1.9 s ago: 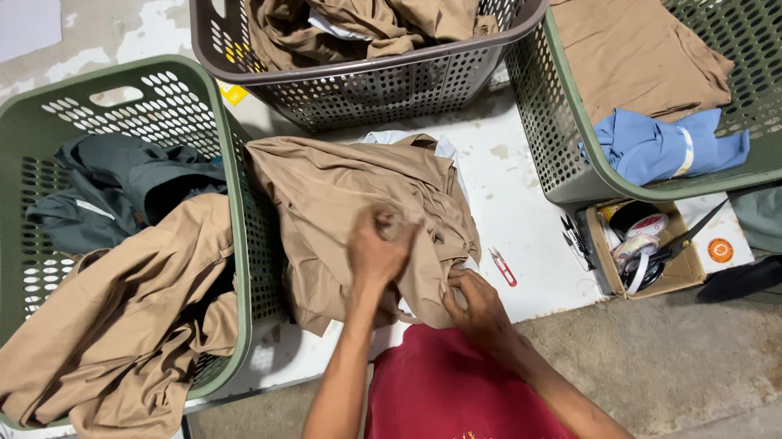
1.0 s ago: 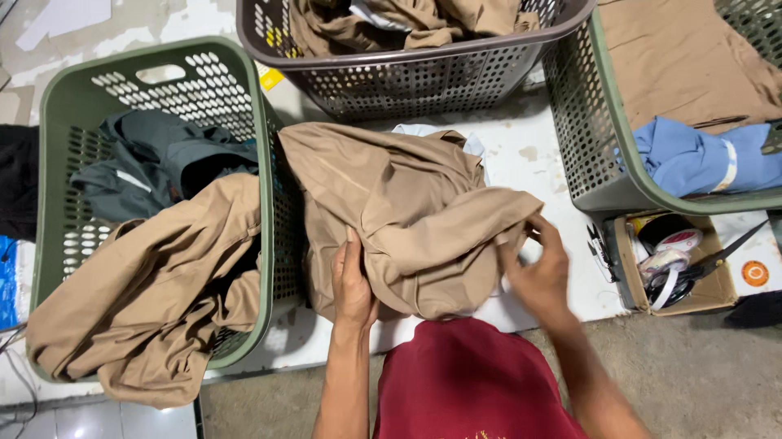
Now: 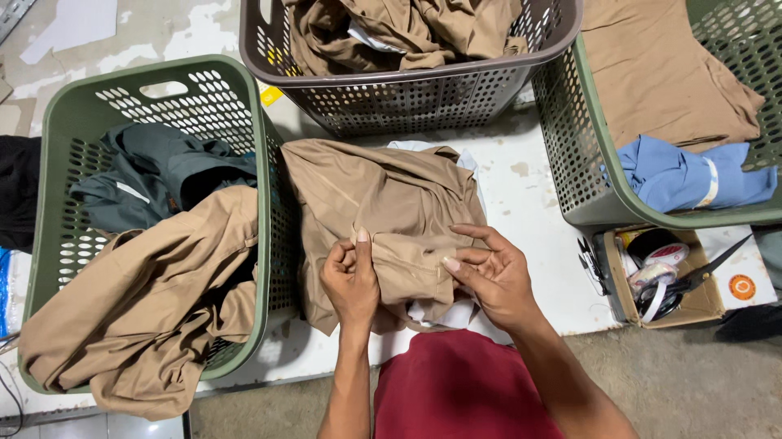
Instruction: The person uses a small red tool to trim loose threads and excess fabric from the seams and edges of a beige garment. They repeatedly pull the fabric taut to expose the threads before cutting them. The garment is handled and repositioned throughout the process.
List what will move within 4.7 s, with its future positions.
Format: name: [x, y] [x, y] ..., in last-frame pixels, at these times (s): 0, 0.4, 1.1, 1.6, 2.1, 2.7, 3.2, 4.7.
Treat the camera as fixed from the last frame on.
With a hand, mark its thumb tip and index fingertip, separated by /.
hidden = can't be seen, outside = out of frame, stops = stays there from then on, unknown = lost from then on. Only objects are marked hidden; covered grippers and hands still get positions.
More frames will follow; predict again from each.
small red thread snips: hidden hidden [509, 280] [548, 256] [491, 288] [508, 278] [514, 285] hidden
left hand: [363, 235]/[365, 245] [441, 283]/[428, 270] [434, 267]/[424, 257] [443, 265]/[431, 265] [442, 268]/[438, 275] [450, 267]/[455, 258] [448, 270]/[448, 264] [458, 274]/[451, 252]
right hand: [450, 261]/[456, 224] [463, 252]/[465, 228] [505, 285]/[513, 284] [515, 244]/[525, 250] [453, 267]/[451, 256] [464, 263]/[463, 261] [481, 276]/[489, 247] [481, 278]/[478, 265]

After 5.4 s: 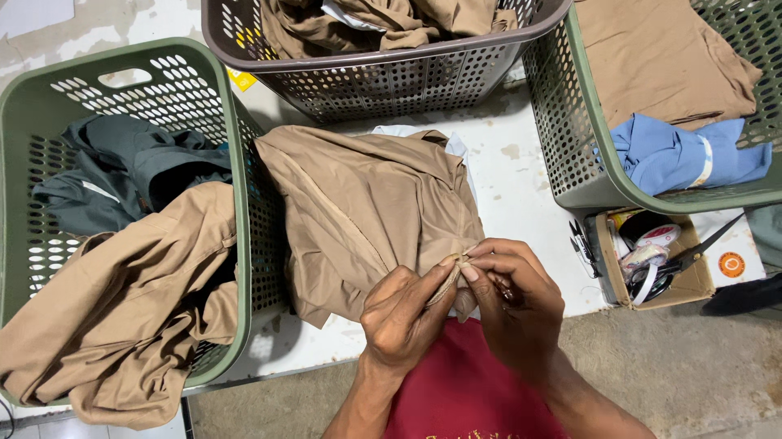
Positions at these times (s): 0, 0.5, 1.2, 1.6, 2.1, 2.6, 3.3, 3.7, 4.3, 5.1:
small red thread snips: [503, 287] [508, 257] [477, 269] [472, 268] [491, 273] [502, 265] [516, 254] [488, 283] [481, 317] [505, 277]
left hand: [452, 276]/[445, 261] [451, 274]/[443, 260] [451, 271]/[435, 252] [450, 275]/[435, 253] [451, 276]/[438, 253] [449, 273]/[434, 250] [435, 283]/[430, 256] [400, 280]/[399, 275] [404, 277]/[409, 287] [411, 272]/[416, 280]
right hand: [470, 266]/[469, 266] [470, 255]/[470, 260] [479, 279]/[472, 254] [475, 278]/[467, 258] [476, 275]/[467, 261] [493, 267]/[480, 249] [462, 255]/[467, 254] [439, 283]/[443, 273] [435, 288]/[427, 273] [454, 250]/[452, 251]

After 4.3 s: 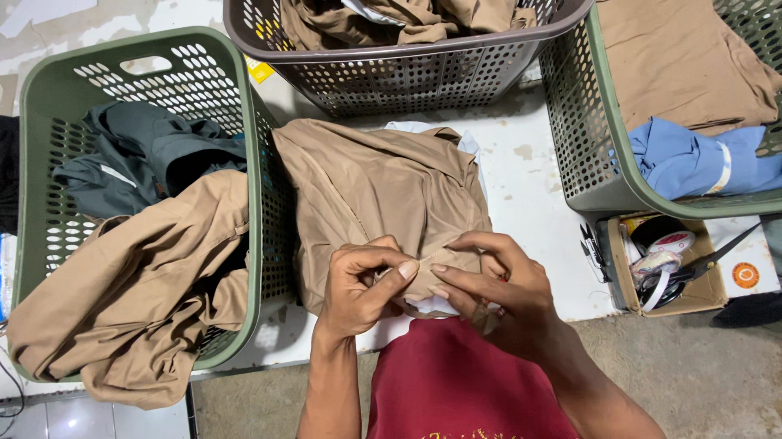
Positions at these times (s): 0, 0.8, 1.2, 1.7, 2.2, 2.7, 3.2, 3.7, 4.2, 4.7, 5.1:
beige trousers with white pocket lining: [389, 210] [387, 208] [386, 209] [393, 213] [387, 221] [380, 224] [385, 223] [388, 223] [385, 227] [378, 222] [378, 228]
small red thread snips: [491, 311] [516, 272] [556, 231] [509, 271] [457, 315] [498, 261] [529, 285] [541, 280] [539, 284] [538, 288] [522, 300]
left hand: [414, 269]/[419, 279] [422, 263]/[427, 272] [410, 262]/[415, 269] [353, 268]/[351, 265] [390, 266]/[390, 296] [266, 258]/[288, 248] [191, 254]/[212, 251] [223, 269]/[237, 269] [264, 268]/[272, 272] [340, 296]/[360, 272] [380, 284]/[402, 289]
right hand: [446, 280]/[438, 265] [465, 244]/[464, 245] [513, 206]/[539, 185] [459, 266]/[448, 266] [433, 279]/[426, 272] [483, 237]/[477, 229] [509, 247]/[505, 247] [516, 250]/[524, 250] [542, 224]/[550, 229] [517, 259]/[526, 267] [505, 268]/[515, 276]

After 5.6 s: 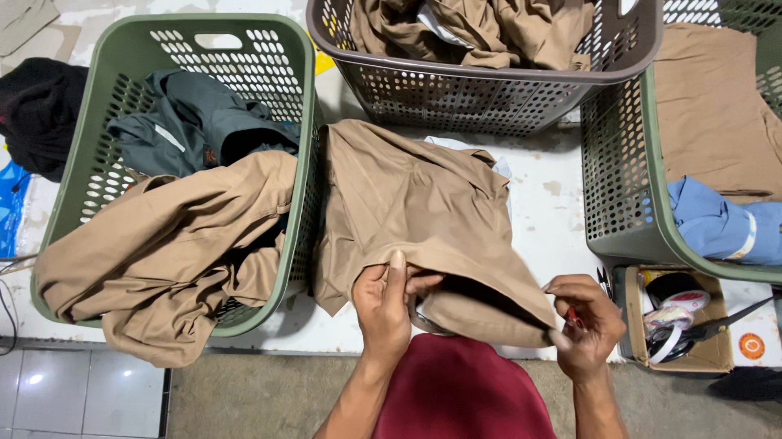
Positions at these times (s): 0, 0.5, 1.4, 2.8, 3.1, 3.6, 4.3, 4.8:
beige trousers with white pocket lining: [422, 232] [424, 223] [425, 219] stops
small red thread snips: [574, 320] [539, 318] [529, 303] [492, 288] stops
left hand: [399, 256]/[414, 279] [437, 306]/[447, 292] [455, 291]/[456, 285] [462, 286]/[454, 286] stops
right hand: [559, 323]/[558, 293] [477, 316]/[490, 271] [470, 290]/[474, 262] [500, 297]/[487, 274] [496, 295]/[485, 278] [497, 293]/[486, 278] stops

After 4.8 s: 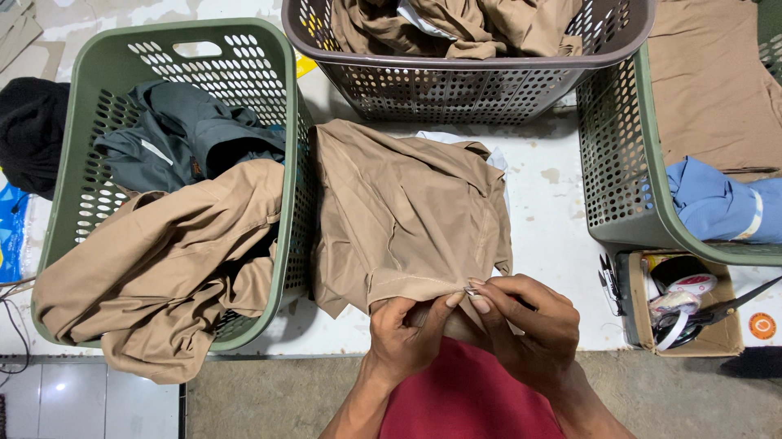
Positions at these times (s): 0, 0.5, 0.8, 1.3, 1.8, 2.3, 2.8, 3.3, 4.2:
beige trousers with white pocket lining: [412, 223] [413, 230] [412, 233] [408, 233] [406, 231] [409, 224] [406, 220] [406, 222] [402, 236]
small red thread snips: [478, 293] [513, 278] [503, 279] [470, 233] [531, 226] [476, 296] [442, 303] [424, 276] [506, 232]
left hand: [455, 297]/[446, 295] [423, 293]/[422, 284] [363, 278]/[360, 253] [341, 269]/[342, 240] [335, 267]/[335, 239] [329, 234]/[326, 212] [330, 207]/[337, 188] [315, 216]/[325, 208] [453, 309]/[455, 291]
right hand: [483, 298]/[474, 289] [512, 278]/[499, 256] [468, 274]/[469, 260] [432, 231]/[434, 208] [500, 212]/[504, 209] [445, 306]/[456, 279] [406, 300]/[412, 267] [404, 271]/[404, 243] [481, 211]/[481, 205]

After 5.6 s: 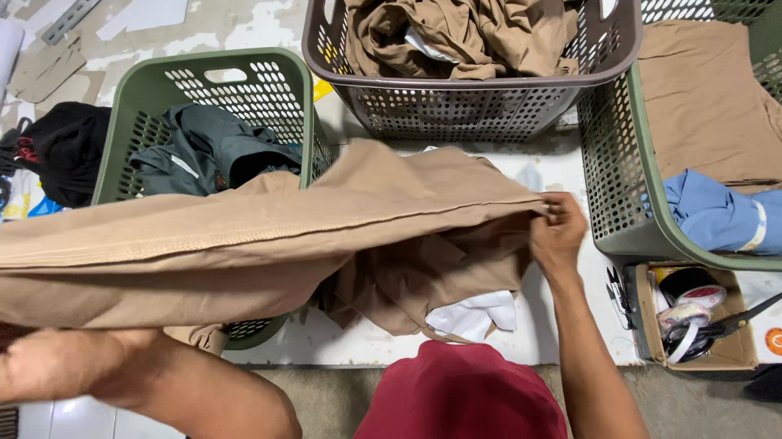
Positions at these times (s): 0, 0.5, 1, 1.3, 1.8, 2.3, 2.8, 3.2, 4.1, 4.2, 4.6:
beige trousers with white pocket lining: [373, 232] [368, 236] [378, 236] [380, 241] [412, 237] [406, 246] [426, 241] stops
small red thread snips: [553, 213] [554, 237] [554, 263] [509, 267] [482, 258] [488, 266] [545, 301] [541, 294] [550, 305] [543, 300] hidden
right hand: [540, 216]/[540, 201] [500, 274]/[496, 255] [524, 254]/[529, 254] [483, 246]/[480, 246] [447, 245]/[448, 240] [460, 249]/[453, 244] [498, 248]/[513, 264] [506, 254]/[522, 259] [514, 258]/[525, 273] [494, 272]/[514, 270] [487, 316]/[496, 286]

